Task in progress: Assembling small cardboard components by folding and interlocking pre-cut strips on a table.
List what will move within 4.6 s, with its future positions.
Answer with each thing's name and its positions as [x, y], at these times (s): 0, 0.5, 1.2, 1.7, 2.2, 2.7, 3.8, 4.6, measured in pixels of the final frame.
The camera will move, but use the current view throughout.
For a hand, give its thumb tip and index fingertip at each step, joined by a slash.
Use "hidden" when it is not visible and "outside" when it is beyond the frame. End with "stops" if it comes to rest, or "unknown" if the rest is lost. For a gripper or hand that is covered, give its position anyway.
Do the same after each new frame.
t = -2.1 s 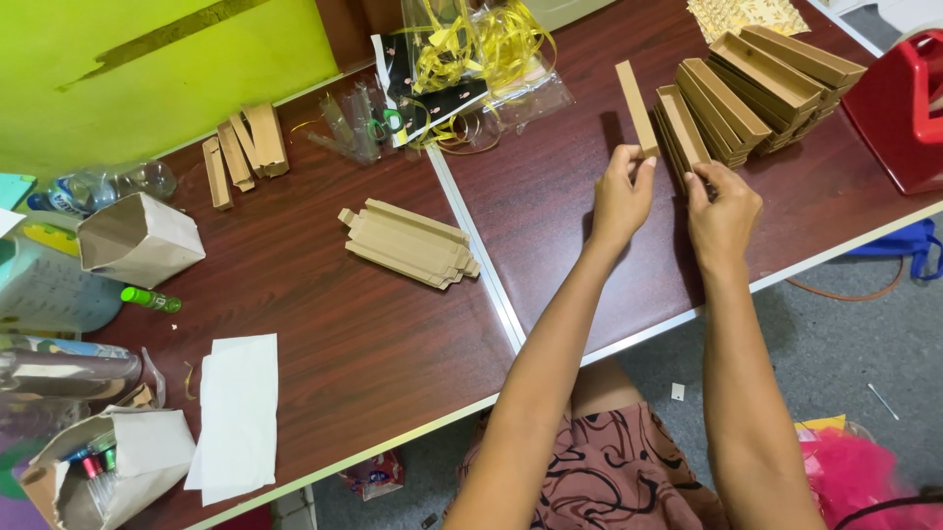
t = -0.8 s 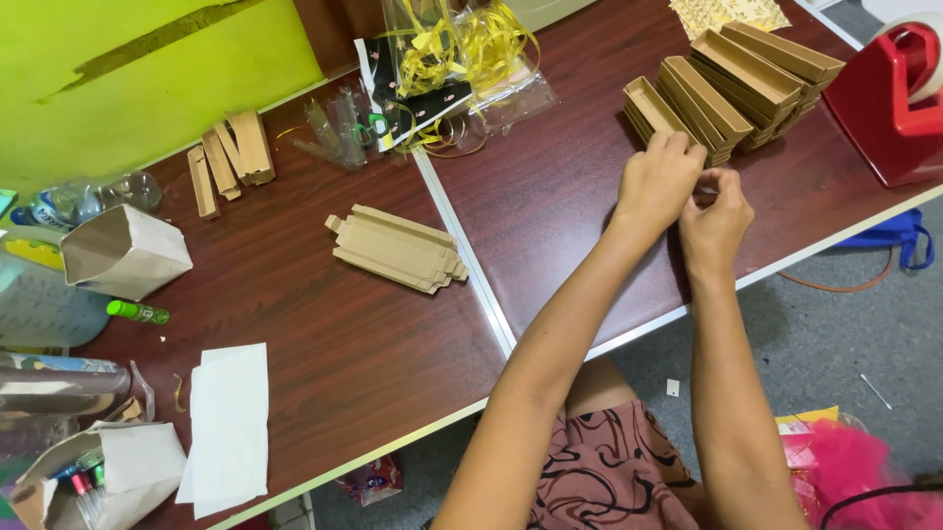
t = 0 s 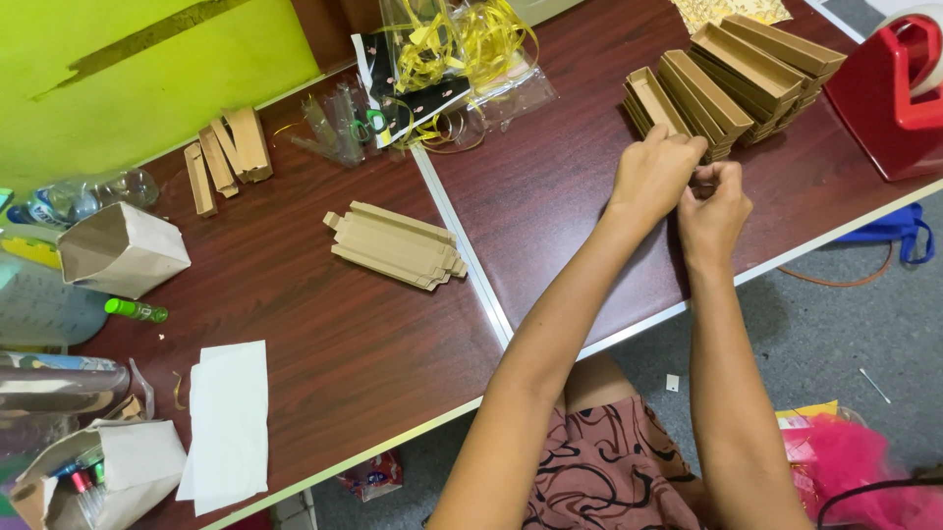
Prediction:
pre-cut brown cardboard tray blank: [395, 243] [395, 243] [395, 243] [395, 243] [395, 231] [393, 237] [562, 210] [568, 219]
left hand: [685, 153]/[693, 157] [682, 170]/[699, 148] [650, 196]/[648, 167] [408, 229]/[416, 203] [379, 271]/[390, 245] [370, 265]/[376, 241] [557, 233]/[555, 233] [558, 234]/[565, 224]
right hand: [685, 177]/[705, 176] [685, 178]/[703, 176] [677, 189]/[710, 181] [506, 239]/[504, 235] [417, 266]/[425, 265] [419, 259]/[430, 261] [596, 236]/[602, 233] [587, 235]/[578, 235]

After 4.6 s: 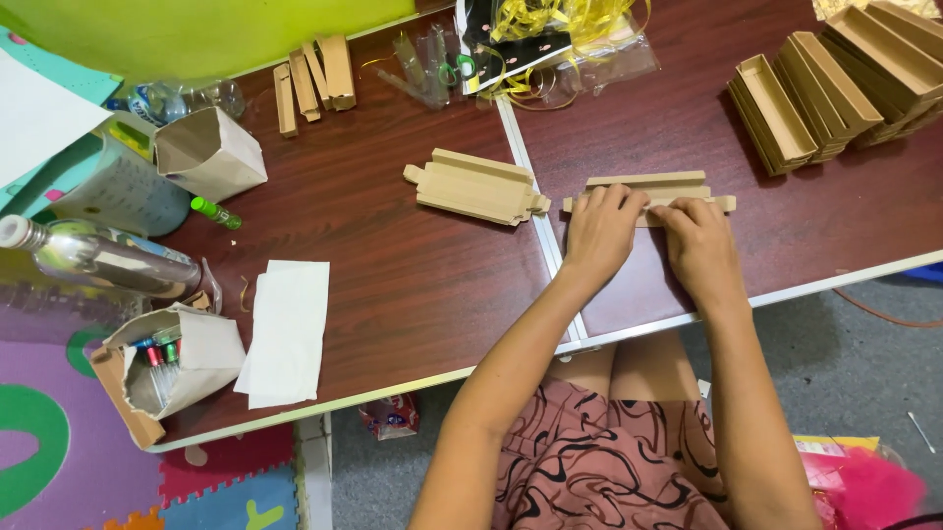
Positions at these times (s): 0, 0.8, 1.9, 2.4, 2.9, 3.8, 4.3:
left hand: [633, 213]/[643, 203] [625, 217]/[632, 210] [639, 227]/[636, 206] [643, 239]/[642, 198] [645, 237]/[643, 196] [621, 205]/[629, 206] [624, 203]/[629, 203]
right hand: [665, 218]/[655, 216] [648, 211]/[643, 205] [648, 211]/[642, 204] [647, 220]/[647, 196] [647, 222]/[648, 199] [659, 205]/[664, 206] [655, 197]/[656, 188]

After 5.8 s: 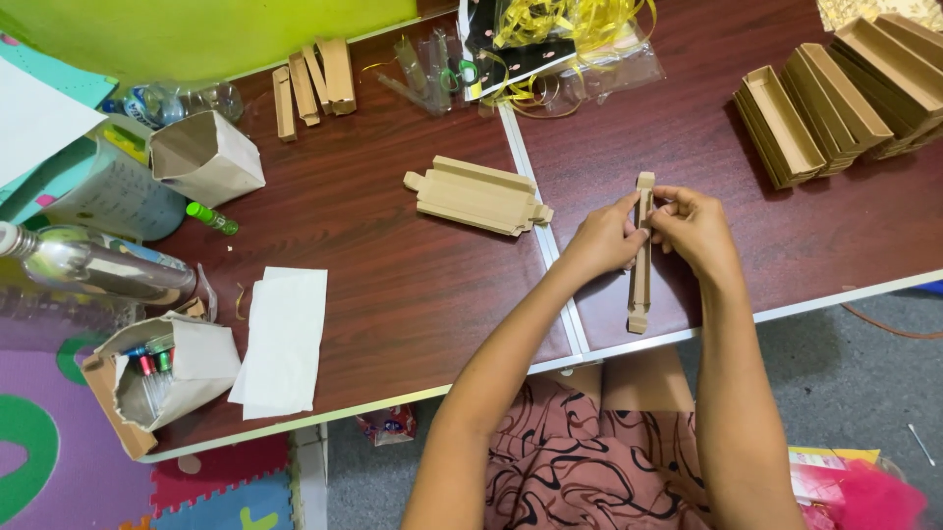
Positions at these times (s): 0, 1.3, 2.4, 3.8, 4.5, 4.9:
pre-cut brown cardboard tray blank: [641, 253] [641, 259] [644, 257] [652, 230] [643, 249] [642, 257]
left hand: [646, 237]/[638, 199] [642, 242]/[643, 201] [652, 242]/[639, 203] [619, 266]/[635, 230] [637, 240]/[646, 190] [636, 243]/[648, 205]
right hand: [648, 218]/[654, 192] [659, 200]/[653, 195] [655, 207]/[648, 200] [680, 200]/[697, 190] [653, 212]/[658, 196] [658, 204]/[661, 194]

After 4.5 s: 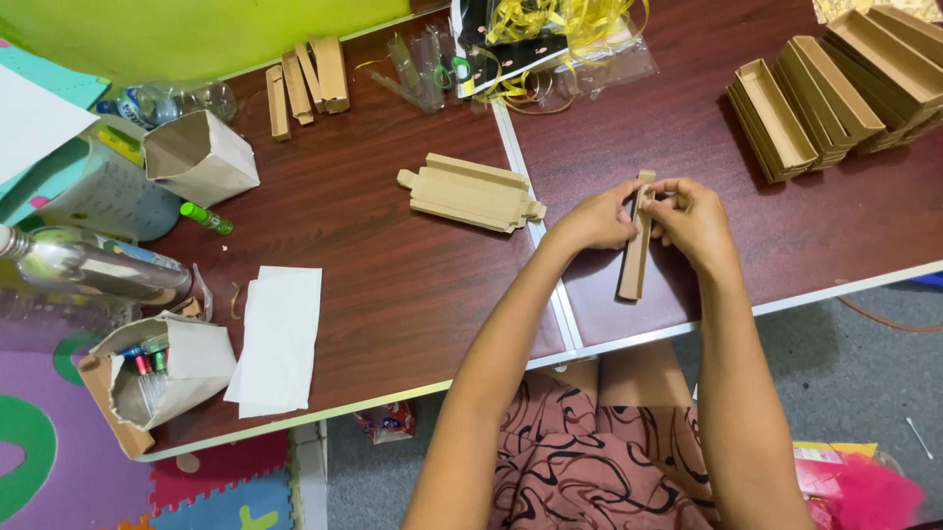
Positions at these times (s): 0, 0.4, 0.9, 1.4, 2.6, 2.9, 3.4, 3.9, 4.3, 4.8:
pre-cut brown cardboard tray blank: [637, 244] [635, 252] [634, 253] [634, 253] [669, 210] [648, 198] [654, 197] [648, 206] [643, 223] [646, 206]
left hand: [630, 235]/[638, 185] [629, 239]/[641, 200] [631, 238]/[637, 198] [631, 237]/[638, 198] [628, 213]/[638, 181] [608, 204]/[621, 199] [621, 208]/[623, 203] [647, 218]/[648, 198] [657, 230]/[644, 199] [620, 206]/[619, 175]
right hand: [646, 207]/[651, 191] [650, 198]/[654, 189] [655, 202]/[651, 196] [645, 208]/[645, 204] [639, 216]/[640, 197] [669, 215]/[674, 202] [684, 216]/[683, 205] [702, 202]/[705, 190] [662, 194]/[667, 175] [647, 221]/[637, 205]

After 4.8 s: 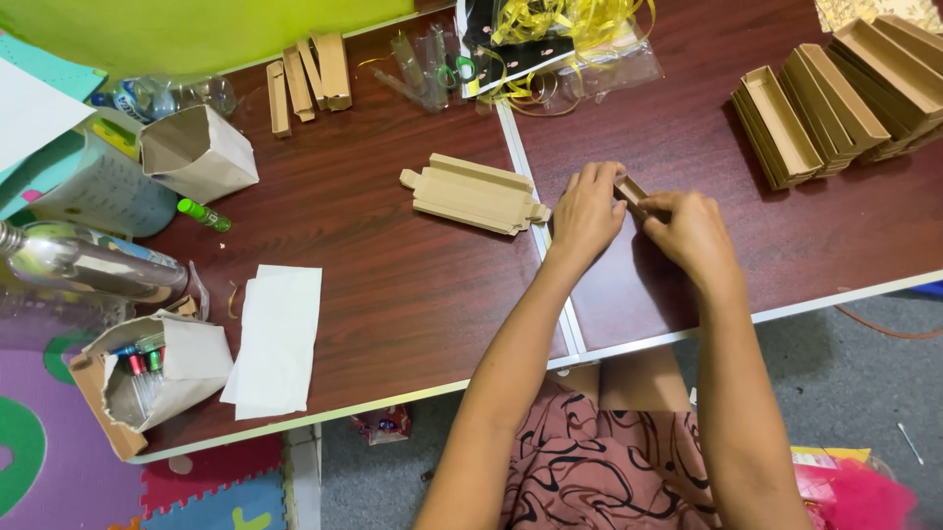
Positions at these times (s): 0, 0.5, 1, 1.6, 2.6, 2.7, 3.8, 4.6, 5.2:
pre-cut brown cardboard tray blank: [648, 208] [642, 201] [646, 204] [629, 194] [650, 208] [650, 210] [651, 208] [663, 202] [641, 216]
left hand: [622, 207]/[621, 175] [614, 206]/[613, 204] [640, 219]/[644, 211] [626, 196]/[627, 183] [637, 222]/[642, 215] [638, 222]/[643, 216] [637, 215]/[633, 210] [650, 236]/[638, 218] [625, 223]/[630, 214]
right hand: [648, 223]/[639, 206] [658, 218]/[663, 212] [660, 221]/[671, 217] [633, 239]/[656, 243] [666, 227]/[672, 213] [665, 226]/[672, 217] [667, 221]/[671, 217] [655, 224]/[655, 216] [650, 231]/[652, 225]

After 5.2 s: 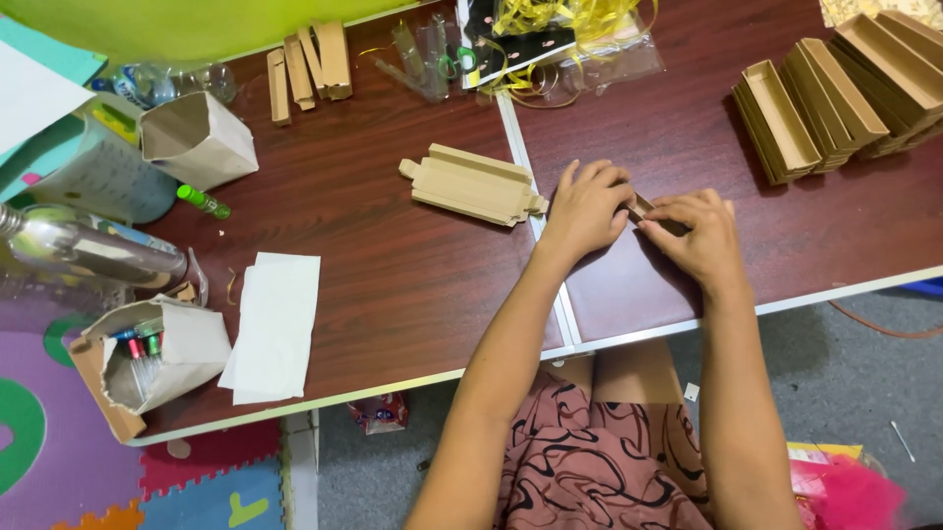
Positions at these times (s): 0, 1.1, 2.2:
pre-cut brown cardboard tray blank: [638, 209] [655, 195] [649, 196]
left hand: [622, 216]/[627, 207] [619, 187]/[617, 161] [644, 217]/[636, 188]
right hand: [646, 224]/[648, 219] [701, 195]/[714, 184] [678, 198]/[682, 187]

